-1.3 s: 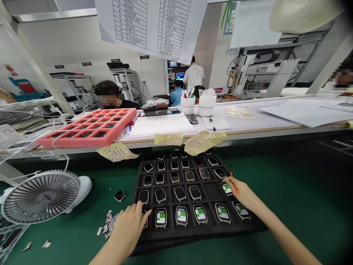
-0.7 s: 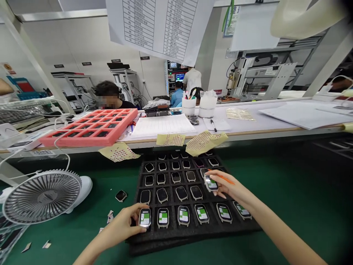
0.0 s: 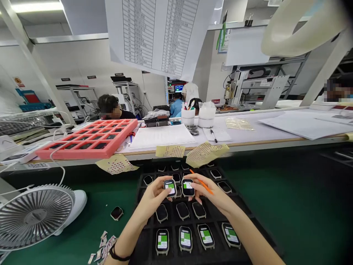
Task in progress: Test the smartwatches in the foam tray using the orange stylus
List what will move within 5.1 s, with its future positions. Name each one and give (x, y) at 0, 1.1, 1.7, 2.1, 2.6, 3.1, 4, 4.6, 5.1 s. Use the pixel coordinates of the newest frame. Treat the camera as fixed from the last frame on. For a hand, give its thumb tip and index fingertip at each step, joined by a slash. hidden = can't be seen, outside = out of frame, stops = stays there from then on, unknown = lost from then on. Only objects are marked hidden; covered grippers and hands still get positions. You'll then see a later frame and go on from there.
right hand: (190, 182)/(184, 179) (187, 186)/(183, 183) (191, 200)/(186, 180) (191, 190)/(185, 178) (191, 186)/(186, 178) (189, 185)/(185, 181) (189, 193)/(184, 181) (188, 187)/(185, 184) (188, 188)/(183, 182)

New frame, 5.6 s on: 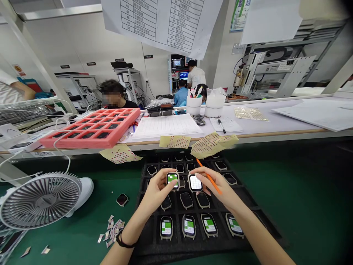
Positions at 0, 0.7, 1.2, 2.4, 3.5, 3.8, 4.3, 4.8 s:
orange stylus: (209, 177) (210, 175) (207, 178) (208, 176) (211, 174) (209, 178) (200, 190) (201, 184)
square silver smartwatch: (173, 180) (176, 179) (174, 182) (173, 180) (174, 180) (180, 186) (182, 196) (178, 189)
square silver smartwatch: (195, 182) (196, 180) (194, 182) (197, 180) (199, 179) (194, 183) (186, 188) (188, 188)
left hand: (178, 179)/(177, 173) (179, 180)/(179, 169) (180, 183)/(178, 174) (178, 179)/(177, 172) (181, 190)/(177, 170) (182, 192)/(183, 176) (184, 204)/(189, 182) (188, 198)/(184, 175)
right hand: (195, 174)/(190, 175) (196, 173)/(191, 173) (193, 188)/(189, 175) (192, 184)/(191, 174) (197, 175)/(193, 172) (196, 174)/(189, 173) (188, 186)/(181, 175) (189, 181)/(180, 173)

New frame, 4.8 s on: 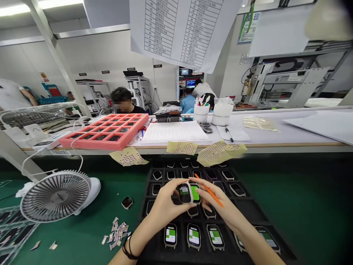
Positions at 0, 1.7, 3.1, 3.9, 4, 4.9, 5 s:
orange stylus: (209, 191) hidden (244, 213) (213, 198) (214, 197) (225, 194) (232, 193)
square silver smartwatch: (185, 194) (186, 199) (188, 200) (187, 196) (188, 195) (181, 187) (182, 187)
square silver smartwatch: (195, 194) (194, 195) (195, 198) (191, 197) (193, 196) (201, 190) (209, 188)
left hand: (195, 204)/(191, 181) (196, 215)/(189, 187) (192, 205)/(194, 185) (195, 204)/(194, 183) (198, 206)/(194, 183) (183, 192)/(182, 178) (184, 195)/(184, 181)

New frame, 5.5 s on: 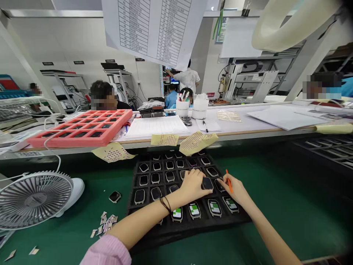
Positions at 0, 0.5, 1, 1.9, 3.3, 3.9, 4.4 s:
orange stylus: (229, 183) (199, 210) (185, 213) (182, 203) (191, 166) stops
square silver smartwatch: (176, 213) (176, 213) (176, 213) (157, 218) (164, 174) stops
square silver smartwatch: (194, 210) (194, 210) (194, 210) (173, 217) (180, 170) stops
left hand: (212, 194)/(205, 180) (98, 171)/(94, 168) (21, 190)/(7, 190) (153, 215)/(156, 210) (165, 166)/(167, 165) stops
right hand: (217, 177)/(227, 183) (188, 209)/(193, 214) (176, 224)/(174, 209) (171, 211)/(169, 203) (182, 167)/(176, 161) (181, 168)/(176, 162) (179, 176)/(176, 164)

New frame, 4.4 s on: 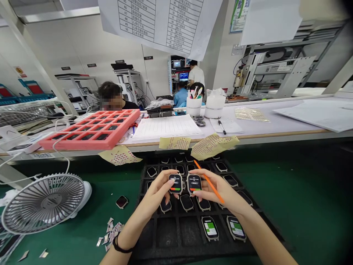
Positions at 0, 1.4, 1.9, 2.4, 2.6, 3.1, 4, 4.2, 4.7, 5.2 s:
square silver smartwatch: (194, 184) (194, 184) (192, 185) (195, 185) (196, 185) (196, 186) (197, 185) (196, 183) (201, 187) (195, 181)
right hand: (194, 191)/(189, 174) (192, 183)/(189, 176) (194, 183)/(188, 176) (194, 179)/(190, 177) (195, 178)/(190, 178) (193, 180)/(190, 179) (192, 183)/(191, 178) (192, 189)/(190, 176) (192, 182)/(195, 181) (193, 187)/(191, 176)

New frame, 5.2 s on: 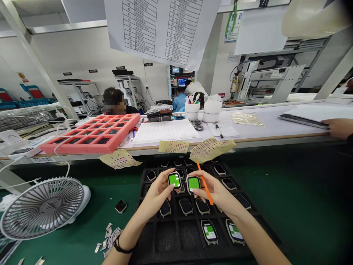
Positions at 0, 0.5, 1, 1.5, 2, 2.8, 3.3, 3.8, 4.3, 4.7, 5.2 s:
orange stylus: (205, 183) (206, 181) (205, 182) (204, 182) (201, 186) (202, 195) (203, 197) (208, 187) (228, 204) (231, 206) (232, 207)
square silver smartwatch: (174, 180) (174, 180) (171, 181) (167, 185) (182, 194) (182, 200) (182, 200) (181, 197) (176, 191) (176, 192) (178, 194)
square silver smartwatch: (194, 184) (194, 184) (193, 185) (192, 186) (191, 192) (188, 198) (189, 197) (188, 195) (183, 188) (183, 189) (185, 192)
left hand: (175, 184)/(175, 169) (174, 183)/(175, 169) (177, 185)/(174, 171) (171, 177)/(172, 178) (186, 201)/(186, 184) (183, 203)/(188, 186) (182, 203)/(190, 186) (182, 201)/(186, 184) (181, 198)/(180, 178) stops
right hand: (191, 189)/(190, 178) (193, 182)/(190, 177) (192, 182)/(189, 177) (191, 183)/(188, 178) (189, 184)/(183, 181) (189, 199)/(180, 188) (187, 202)/(179, 184) (198, 184)/(187, 175) (222, 190)/(201, 203) (223, 190)/(202, 206) (221, 191)/(202, 208)

